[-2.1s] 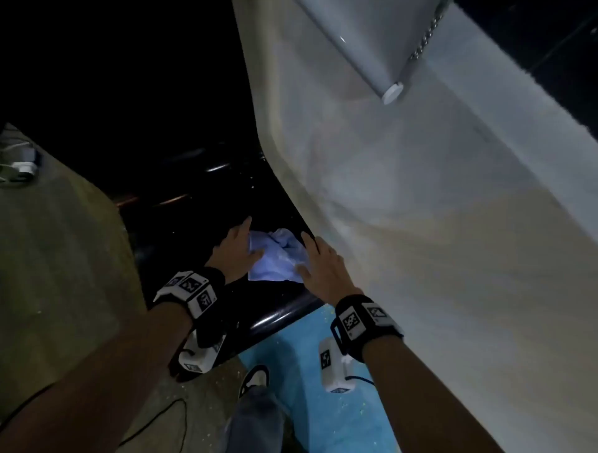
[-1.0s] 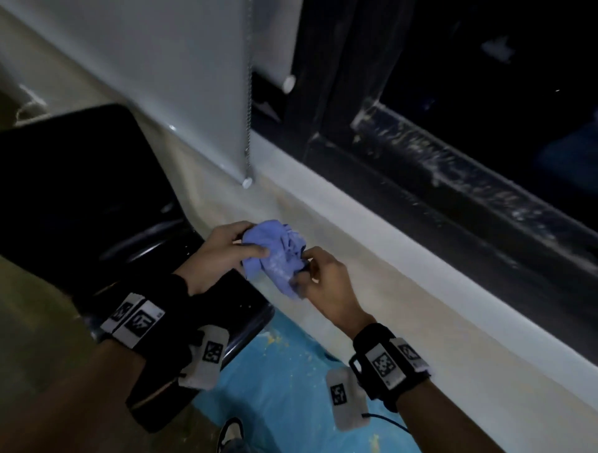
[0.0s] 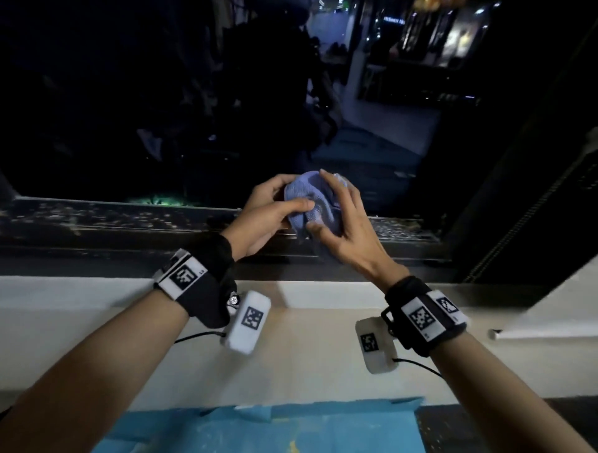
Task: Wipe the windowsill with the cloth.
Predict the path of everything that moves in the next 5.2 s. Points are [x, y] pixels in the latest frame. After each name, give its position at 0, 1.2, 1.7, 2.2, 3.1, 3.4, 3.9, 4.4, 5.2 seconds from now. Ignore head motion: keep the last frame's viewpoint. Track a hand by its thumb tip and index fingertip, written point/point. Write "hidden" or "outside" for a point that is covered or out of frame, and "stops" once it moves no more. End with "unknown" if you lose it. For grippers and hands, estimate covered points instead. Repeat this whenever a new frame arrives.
light blue cloth: [314, 203] [409, 228] [402, 225] [405, 225] [414, 227] [395, 220] [398, 219] [411, 219] [392, 219]
left hand: [311, 206]/[308, 183] [314, 231]/[300, 213] stops
right hand: [311, 222]/[323, 175] [411, 229]/[403, 230] [401, 224]/[397, 224] [404, 224]/[400, 224] [410, 225]/[414, 231] [396, 233]/[386, 231] [399, 220]/[391, 217] [408, 221]/[407, 218] [387, 220]/[387, 211]

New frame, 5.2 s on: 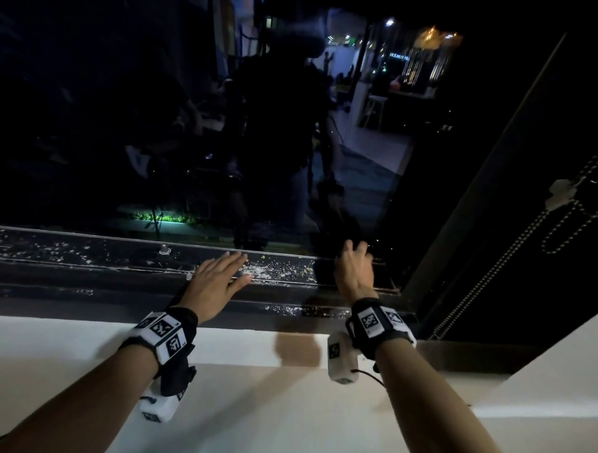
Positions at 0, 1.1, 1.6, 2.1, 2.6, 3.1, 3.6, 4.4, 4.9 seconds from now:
light blue cloth: [348, 263] [347, 262] [342, 264] [334, 278] [332, 273] [307, 271] [333, 274] [298, 262] [304, 262]
right hand: [342, 264]/[344, 253] [343, 256]/[349, 254] [339, 260]/[348, 256] [331, 283]/[332, 273] [337, 287]/[329, 276] [310, 283]/[308, 278] [331, 284]/[333, 283] [293, 264]/[300, 268] [298, 262]/[307, 257]

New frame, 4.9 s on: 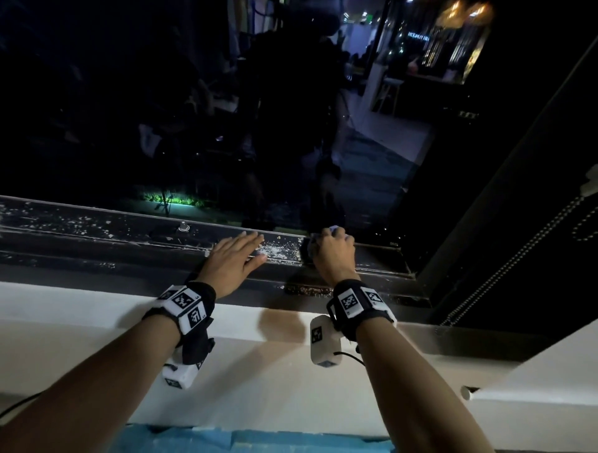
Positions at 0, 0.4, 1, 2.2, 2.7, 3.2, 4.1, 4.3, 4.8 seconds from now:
light blue cloth: [320, 244] [354, 254] [372, 254] [306, 254] [326, 252] [305, 224] [249, 234] [252, 238] [236, 241]
left hand: [265, 258]/[261, 235] [265, 257]/[262, 235] [265, 259]/[262, 235] [265, 257]/[262, 234] [265, 259]/[262, 235] [308, 219]/[313, 205] [249, 239]/[258, 224] [240, 242]/[246, 226] [250, 247]/[251, 240]
right hand: [314, 244]/[323, 239] [349, 250]/[349, 251] [371, 254]/[376, 239] [307, 260]/[308, 247] [312, 250]/[320, 245] [312, 210]/[304, 206] [348, 256]/[359, 244] stops

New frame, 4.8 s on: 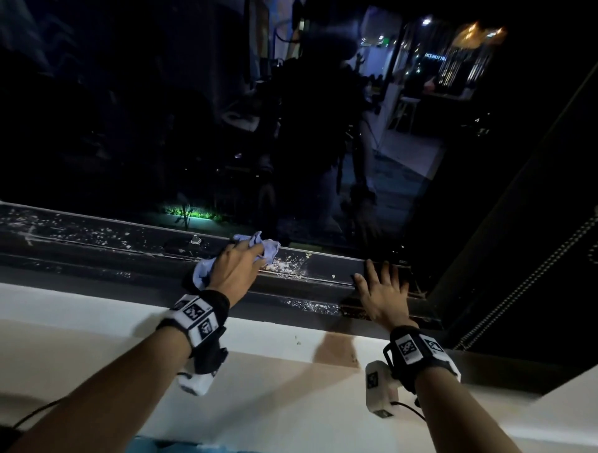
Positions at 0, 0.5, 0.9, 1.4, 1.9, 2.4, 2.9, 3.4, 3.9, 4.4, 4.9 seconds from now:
light blue cloth: [245, 255] [269, 261] [238, 256] [244, 260] [248, 268] [280, 262] [285, 261] [297, 259] [295, 259] [285, 259] [283, 280]
left hand: [258, 262]/[260, 255] [281, 260]/[284, 248] [261, 257]/[269, 238] [253, 266]/[267, 256] [261, 265]/[279, 259] [302, 259]/[311, 255] [303, 259]/[316, 256] [320, 259]/[327, 261] [316, 255]/[325, 253] [301, 249]/[313, 245] [300, 282]/[318, 276]

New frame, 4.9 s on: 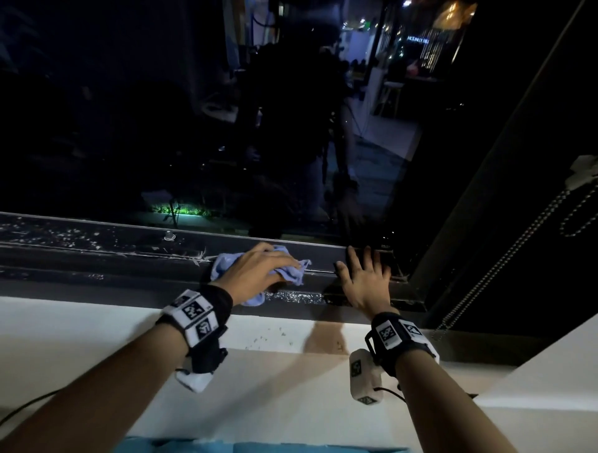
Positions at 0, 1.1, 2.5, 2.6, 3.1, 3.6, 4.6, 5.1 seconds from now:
light blue cloth: [263, 272] [254, 261] [302, 263] [315, 269] [308, 266] [298, 258] [310, 267] [327, 265]
left hand: [281, 273]/[299, 266] [275, 259]/[293, 259] [326, 262]/[341, 261] [334, 273]/[357, 268] [324, 270]/[342, 259] [324, 244]/[334, 241] [332, 260]/[352, 260] [343, 265]/[357, 269]
right hand: [340, 263]/[351, 248] [339, 263]/[351, 247] [381, 258]/[378, 249] [379, 259]/[377, 252] [375, 263]/[373, 253] [368, 267]/[362, 255] [369, 262]/[363, 251] [398, 257]/[392, 246]

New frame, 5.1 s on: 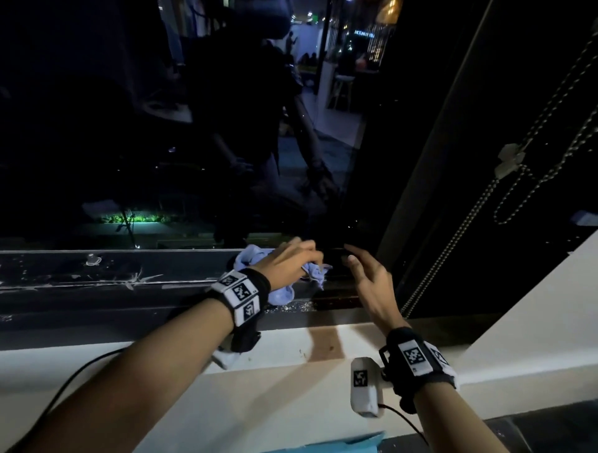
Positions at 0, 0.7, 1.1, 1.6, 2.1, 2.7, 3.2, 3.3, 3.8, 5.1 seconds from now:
light blue cloth: [280, 272] [273, 275] [313, 274] [272, 285] [350, 283] [312, 298] [313, 286] [297, 285] [339, 290] [273, 274]
left hand: [297, 269]/[311, 272] [302, 268]/[311, 271] [338, 269]/[356, 259] [291, 272]/[299, 269] [326, 255]/[318, 256] [206, 276]/[195, 255] [199, 279]/[192, 259] stops
right hand: [351, 256]/[344, 245] [361, 291]/[354, 267] [390, 291]/[381, 272] [386, 294]/[379, 276] [338, 266]/[343, 254] [295, 268]/[302, 266] [298, 273]/[304, 277] [285, 277]/[290, 282] [322, 271]/[332, 276] [281, 279]/[269, 270]

